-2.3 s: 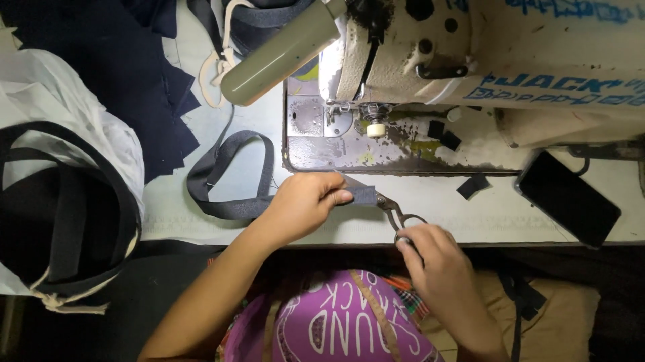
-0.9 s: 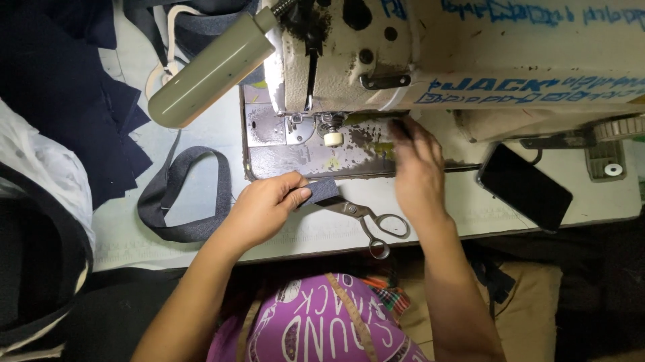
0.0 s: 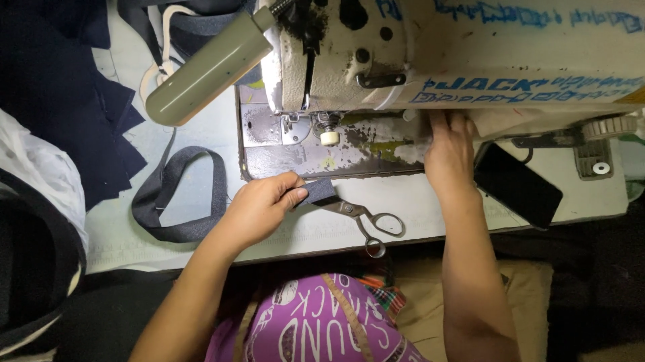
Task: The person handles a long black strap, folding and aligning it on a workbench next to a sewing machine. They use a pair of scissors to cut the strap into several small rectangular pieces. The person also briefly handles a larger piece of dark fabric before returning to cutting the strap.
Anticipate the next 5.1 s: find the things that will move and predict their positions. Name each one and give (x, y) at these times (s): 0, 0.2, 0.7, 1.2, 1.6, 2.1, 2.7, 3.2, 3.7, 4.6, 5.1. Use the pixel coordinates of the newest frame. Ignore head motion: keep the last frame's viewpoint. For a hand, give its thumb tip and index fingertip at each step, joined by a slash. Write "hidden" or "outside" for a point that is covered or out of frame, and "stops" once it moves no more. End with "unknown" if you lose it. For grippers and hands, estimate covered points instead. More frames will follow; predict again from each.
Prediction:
long black strap: (166, 231) (166, 232) (166, 237) (165, 242) (167, 241) (168, 245) (172, 246) (171, 245) (174, 238) (160, 234) (165, 216)
metal scissors: (357, 212) (357, 212) (356, 214) (378, 228) (355, 254) (334, 251) (335, 251) (333, 255) (334, 248) (430, 169) (396, 224)
small black strap piece: hidden hidden hidden hidden hidden hidden hidden hidden hidden (400, 128) (387, 147)
left hand: (302, 189)/(299, 200) (302, 190)/(301, 201) (301, 192)/(291, 205) (298, 193)/(295, 201) (305, 197)/(305, 201) (311, 208)/(288, 219) (313, 208)/(298, 221) (313, 212)/(299, 225) (294, 223)/(281, 227) (280, 208)/(277, 215) (292, 190)/(292, 200)
right hand: (438, 139)/(431, 106) (437, 141)/(425, 107) (372, 254)/(368, 231) (389, 263)/(395, 246) (371, 293)/(355, 291) (330, 278)/(335, 285) (333, 280)/(334, 283) (326, 284)/(334, 290) (331, 276)/(334, 283) (421, 205)/(439, 206) (391, 259)/(407, 251)

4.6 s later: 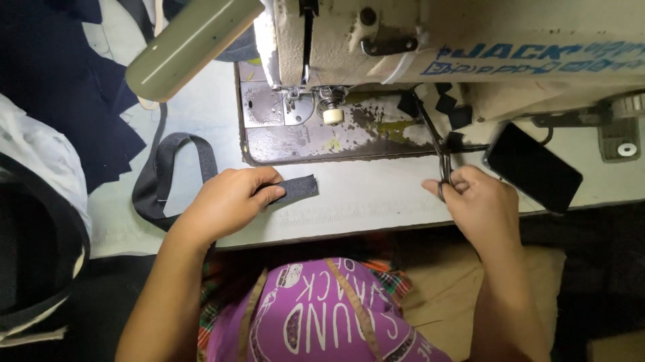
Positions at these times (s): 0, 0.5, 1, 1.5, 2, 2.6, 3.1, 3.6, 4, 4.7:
long black strap: (156, 216) (159, 197) (140, 187) (187, 191) (202, 199) (212, 175) (226, 170) (229, 172) (223, 169) (230, 163)
metal scissors: (439, 149) (402, 207) (397, 196) (376, 222) (349, 222) (360, 222) (365, 220) (349, 223) (346, 224) (358, 221)
small black strap piece: (408, 104) (393, 124) stops
small black strap piece: hidden hidden hidden hidden hidden hidden (371, 173) (377, 134) stops
left hand: (280, 189)/(278, 197) (291, 171)/(292, 182) (269, 167)/(276, 176) (315, 170)/(300, 186) (331, 185)/(323, 196) (309, 189)/(294, 191) (314, 188)/(298, 198) (316, 186)/(329, 175) (315, 188)/(314, 175) (306, 180)/(307, 181)
right hand: (429, 187)/(449, 189) (396, 244)/(413, 235) (396, 229)/(405, 227) (395, 257)/(371, 271) (348, 261)/(347, 264) (352, 249)/(359, 265) (358, 245)/(360, 258) (348, 255)/(348, 265) (340, 254)/(346, 266) (358, 254)/(349, 263)

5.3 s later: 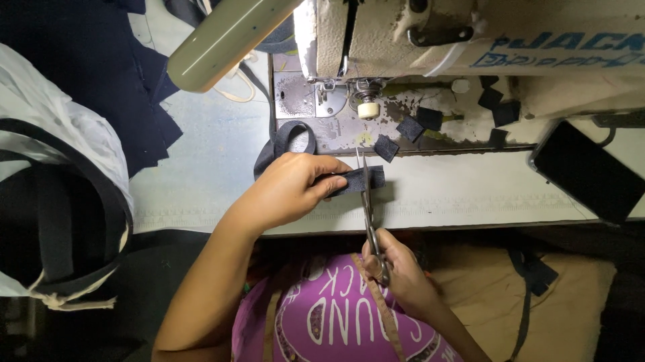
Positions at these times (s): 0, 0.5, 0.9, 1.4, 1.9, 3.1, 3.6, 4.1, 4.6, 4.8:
long black strap: (267, 158) (274, 156) (276, 157) (204, 127) (208, 121) (211, 117) (211, 118) stops
metal scissors: (370, 221) (370, 222) (371, 219) (356, 191) (338, 168) stops
small black strap piece: (490, 99) (490, 99) (490, 99) (490, 99) (490, 99) (463, 127) (487, 139) (494, 149) stops
small black strap piece: (506, 113) (506, 113) (506, 113) (506, 113) (506, 113) (484, 151) (491, 159) (497, 166) stops
small black strap piece: (410, 129) (410, 129) (410, 129) (410, 129) (410, 129) (410, 129) (410, 129) (414, 119) (441, 106) (441, 106)
left hand: (344, 181)/(343, 184) (348, 180)/(344, 187) (351, 186)/(339, 193) (263, 128)/(267, 115) (267, 122)/(270, 115) stops
right hand: (368, 257)/(366, 264) (360, 255)/(366, 263) (362, 247)/(366, 256) (349, 236)/(380, 223) (493, 135)/(477, 119) (466, 148)/(489, 126) (483, 155)/(483, 151) (415, 127)/(406, 114) (498, 125)/(493, 107) (469, 154)/(481, 141)

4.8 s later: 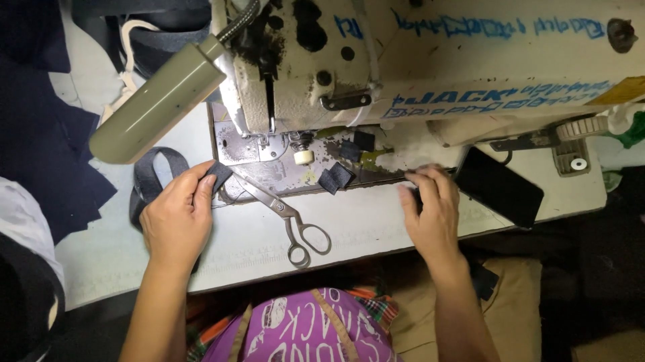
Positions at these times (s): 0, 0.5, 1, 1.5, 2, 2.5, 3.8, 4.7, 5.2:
long black strap: (145, 183) (143, 185) (157, 185) (227, 181) (255, 188) (242, 178) (110, 208) (192, 200) (281, 229)
metal scissors: (286, 212) (286, 212) (287, 218) (351, 264) (321, 256) (327, 255) (346, 248) (338, 258) (328, 258)
left hand: (210, 174)/(213, 169) (203, 186)/(212, 166) (218, 204)/(216, 224) (272, 201)/(262, 223) (293, 215)/(278, 237) (285, 222)/(268, 230) outside (120, 179)/(130, 178) (277, 207)/(268, 207)
right hand: (400, 187)/(408, 175) (358, 165)/(357, 142) (293, 263)/(292, 246) (345, 299)/(350, 303) (315, 298)/(324, 300) (319, 294)/(331, 301) (340, 287)/(352, 293) (335, 299)/(354, 301) (326, 293)/(327, 299)

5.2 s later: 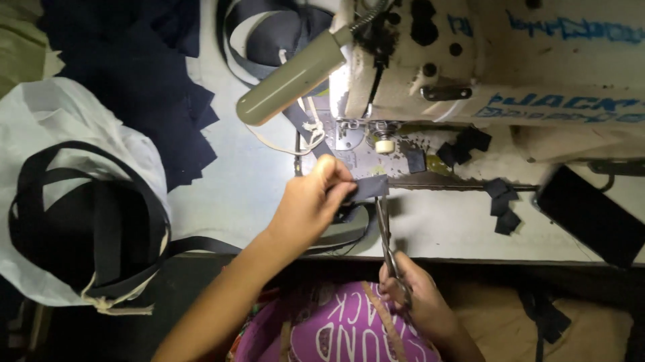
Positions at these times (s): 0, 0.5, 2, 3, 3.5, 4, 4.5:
long black strap: (353, 206) (369, 209) (271, 159) (275, 159) (274, 163) (257, 173) (262, 174)
metal scissors: (387, 246) (388, 241) (366, 174) stops
black smartphone: (590, 216) (590, 216) (590, 216) (584, 201) (581, 203) (579, 207) (591, 214)
left hand: (352, 186)/(345, 184) (367, 196)/(360, 194) (233, 173)/(250, 159) (261, 173)/(262, 172) (261, 179)/(264, 177) (235, 193)/(229, 159) (239, 184)/(236, 155)
right hand: (384, 275)/(381, 284) (380, 274)/(383, 277) (486, 218)/(500, 190) (573, 230)/(609, 188) (569, 236)/(612, 199) (563, 235)/(609, 198) (600, 230)/(627, 238)

